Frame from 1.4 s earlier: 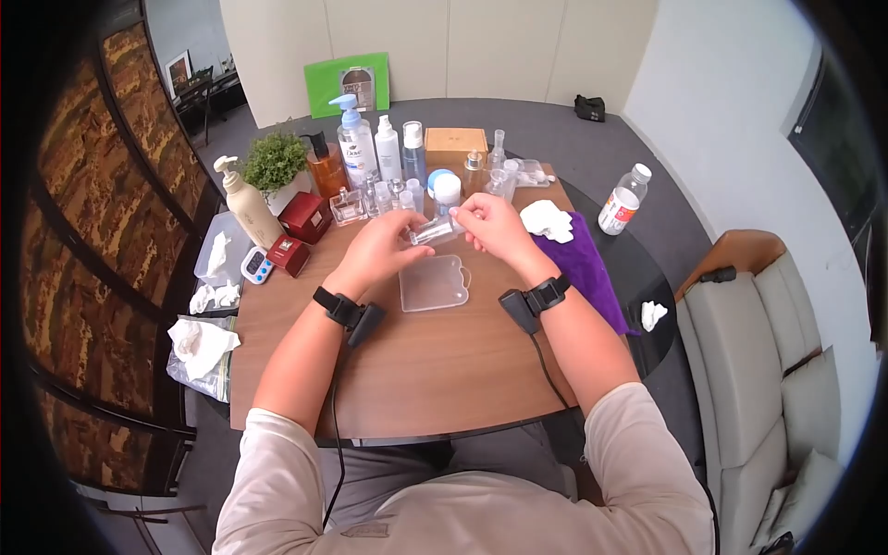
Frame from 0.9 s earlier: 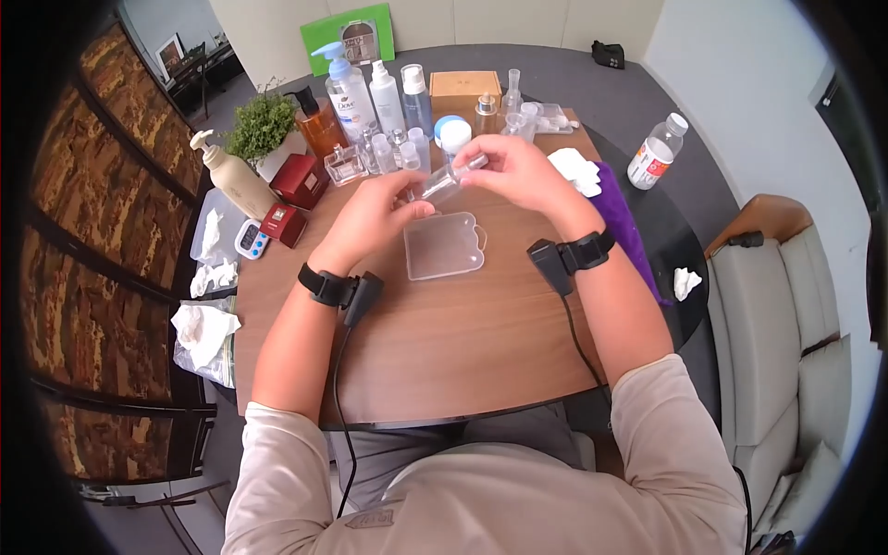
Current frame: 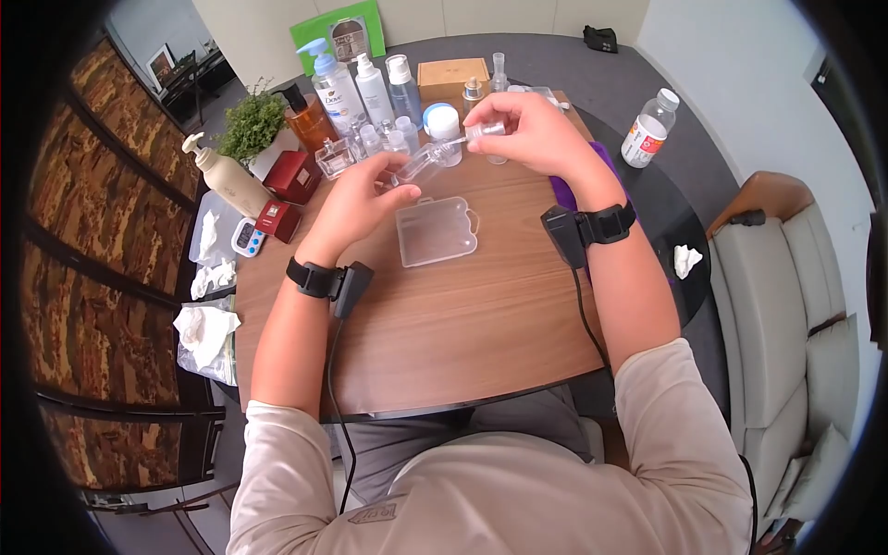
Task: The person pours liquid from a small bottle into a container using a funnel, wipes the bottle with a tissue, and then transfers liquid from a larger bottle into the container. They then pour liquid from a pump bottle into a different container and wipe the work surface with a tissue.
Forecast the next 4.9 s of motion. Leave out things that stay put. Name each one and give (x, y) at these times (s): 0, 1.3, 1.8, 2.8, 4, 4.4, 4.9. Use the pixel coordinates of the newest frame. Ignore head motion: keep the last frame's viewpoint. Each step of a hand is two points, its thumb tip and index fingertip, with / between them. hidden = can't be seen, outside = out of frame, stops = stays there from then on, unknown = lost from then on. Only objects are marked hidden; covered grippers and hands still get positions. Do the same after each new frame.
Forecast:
small clear plastic bottle: (415, 166) (413, 225) stops
spray nozzle with dip tube: (483, 130) (520, 191) (518, 187) hidden (581, 155) (573, 170) (553, 180)
left hand: (418, 192)/(407, 161) (414, 254)/(427, 219) (410, 251)/(420, 199) (419, 254)/(405, 193) stops
right hand: (472, 146)/(469, 129) (512, 193)/(522, 169) (491, 197)/(494, 166) (486, 211)/(487, 179) (579, 171)/(583, 138) (582, 163)/(566, 158) (541, 169)/(532, 146)

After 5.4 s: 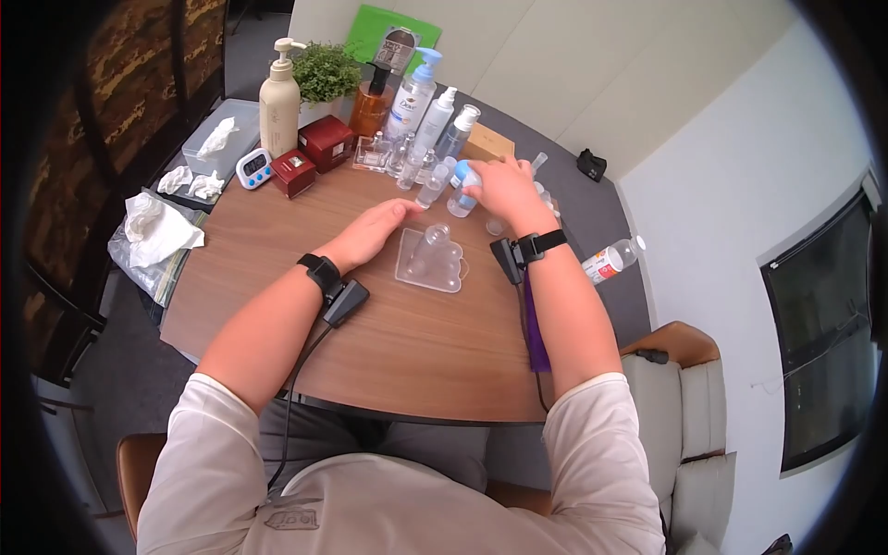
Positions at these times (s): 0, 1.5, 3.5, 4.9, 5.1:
short clear bottle with blue label: (462, 201) (387, 205) hidden (389, 203) (388, 203)
white pump cap with stem: (473, 179) (389, 182) (407, 157) stops
left hand: (404, 207)/(421, 210) (402, 224)/(389, 204) unknown
right hand: (467, 192)/(472, 167) (381, 203)/(394, 183) (409, 174)/(394, 149) (416, 181)/(403, 159) (416, 181)/(403, 158)

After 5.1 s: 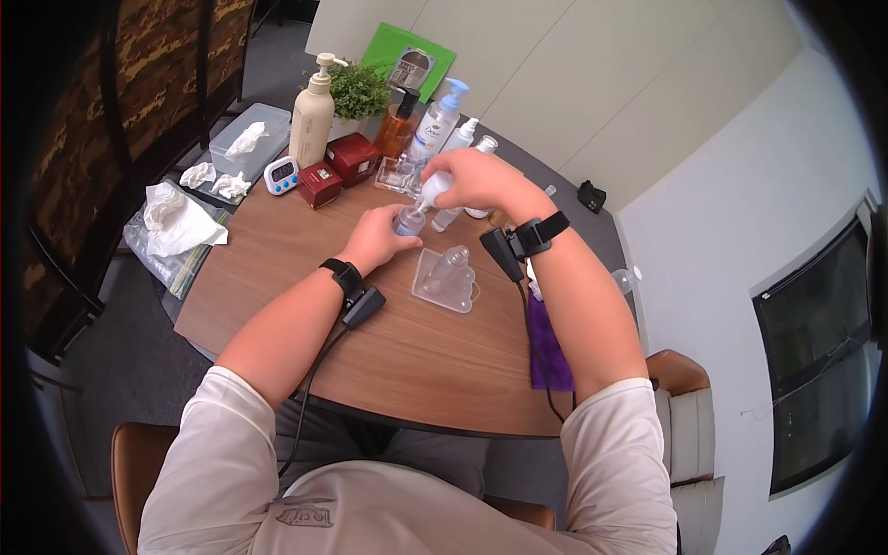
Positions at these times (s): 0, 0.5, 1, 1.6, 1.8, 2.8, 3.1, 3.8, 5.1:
white pump cap with stem: (437, 186) (437, 196) (436, 179) (528, 206) (550, 283) (522, 289) (514, 291) stops
white tissue: (533, 283) (533, 283) (533, 283) (533, 283) (533, 283) (533, 283) (533, 283) (533, 283) (613, 270)
left hand: (419, 242)/(411, 217) (418, 243)/(411, 217) (419, 243)/(411, 218) (419, 243)/(412, 216) (423, 246)/(413, 213) (377, 187)/(384, 185) (379, 197)/(380, 185) (390, 203)/(391, 191) (459, 314)/(481, 295)
right hand: (443, 205)/(430, 182) (442, 206)/(432, 182) (439, 205)/(429, 181) (523, 220)/(529, 191) (545, 290)/(564, 259) (546, 304)/(545, 301) (517, 325)/(517, 322) (511, 312)/(510, 309) (630, 297)/(633, 287)

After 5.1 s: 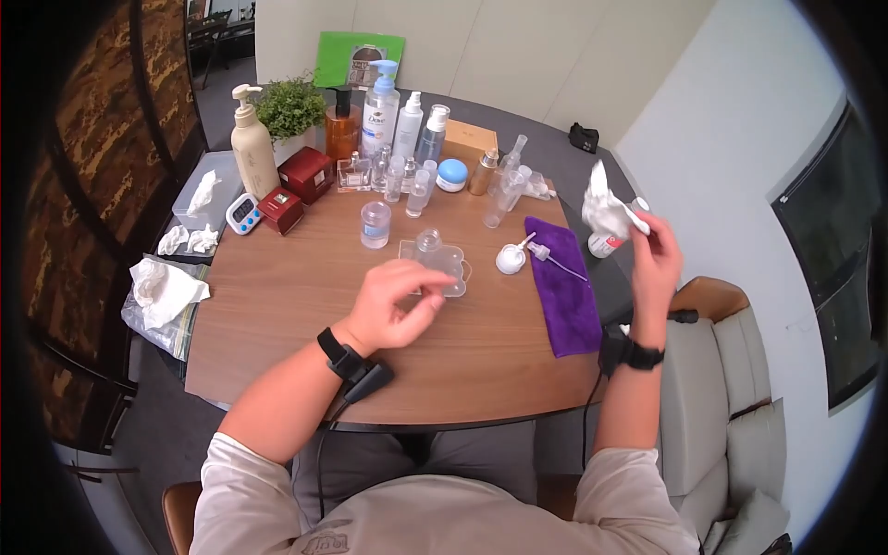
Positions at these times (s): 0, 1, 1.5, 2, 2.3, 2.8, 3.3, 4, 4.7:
white tissue: (606, 207) (497, 302) (468, 318) (471, 319) (483, 320) (488, 316) (474, 305) (513, 307) (479, 320)
left hand: (436, 303)/(453, 276) (463, 373)/(494, 312) (465, 333)/(490, 312) (467, 319)/(472, 292) (466, 315)/(465, 311) (465, 317)/(466, 313) (471, 330)/(486, 291) (473, 328)/(480, 271) (413, 270)/(501, 329)
right hand: (634, 233)/(634, 220) (498, 284)/(481, 278) (479, 327)/(478, 282) (490, 321)/(494, 291) (505, 313)/(507, 293) (531, 297)/(533, 284) (516, 301)/(522, 281) (530, 304)/(540, 303) (477, 319)/(471, 306)

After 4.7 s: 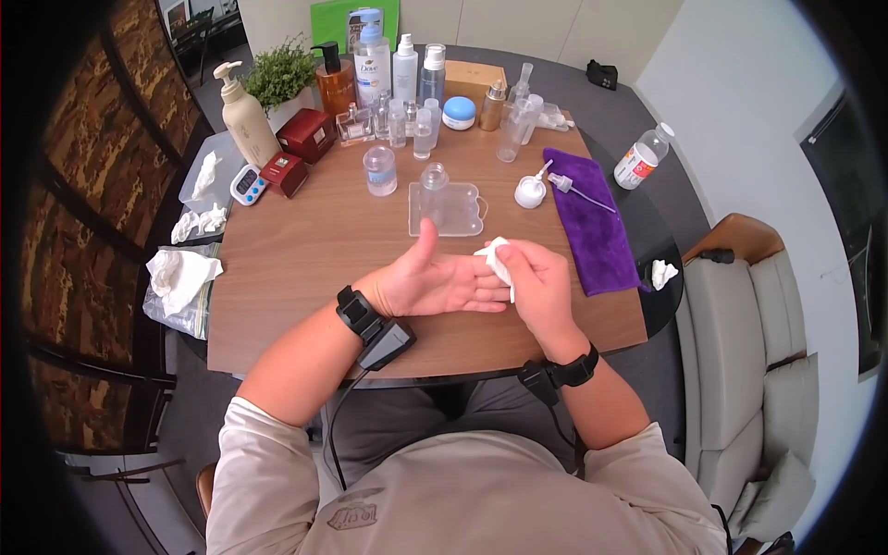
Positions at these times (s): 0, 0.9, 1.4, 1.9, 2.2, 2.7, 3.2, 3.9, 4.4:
white tissue: (498, 259) (478, 296) (489, 292) (538, 270) (558, 251) (514, 246) (419, 287) (554, 269) (584, 155)
left hand: (412, 207)/(522, 267) (495, 285)/(511, 242) (494, 276)/(486, 286) (484, 294)/(487, 297) (336, 161)/(356, 164) (369, 178)/(355, 144) (376, 180)/(363, 140) (379, 182)/(362, 145) (390, 184)/(367, 149)
right hand: (494, 258)/(487, 244) (474, 300)/(462, 268) (516, 281)/(513, 264) (554, 269)/(564, 281) (532, 297)/(549, 252) (496, 302)/(499, 261) (425, 353)/(409, 311) (588, 270)/(574, 253) (592, 144)/(598, 126)

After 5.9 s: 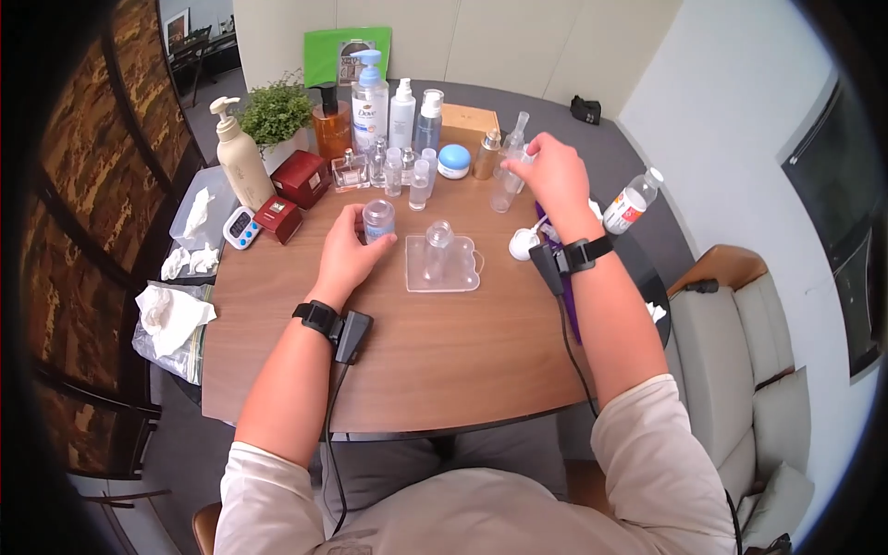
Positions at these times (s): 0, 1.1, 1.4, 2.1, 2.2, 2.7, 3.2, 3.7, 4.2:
short clear bottle with blue label: (379, 222) (378, 223) (378, 224) (389, 265) (390, 271) (392, 285) (482, 321) (525, 297) (531, 299)
small clear funnel: (513, 160) (446, 214) (442, 225) stops
left hand: (391, 238)/(371, 211) (389, 238)/(368, 213) (391, 241)/(371, 215) (393, 286)/(383, 248) (392, 298)/(385, 253) (302, 198)/(341, 220) (338, 205)/(349, 226) (383, 222)/(376, 221) (464, 248)/(462, 228)
right hand: (515, 164)/(536, 153) (448, 235)/(454, 229) (453, 279)/(464, 270) (403, 323)/(414, 271) (401, 319)/(417, 262) (379, 312)/(394, 266) (473, 344)/(480, 303) (517, 317)/(522, 283) (521, 322)/(528, 288)

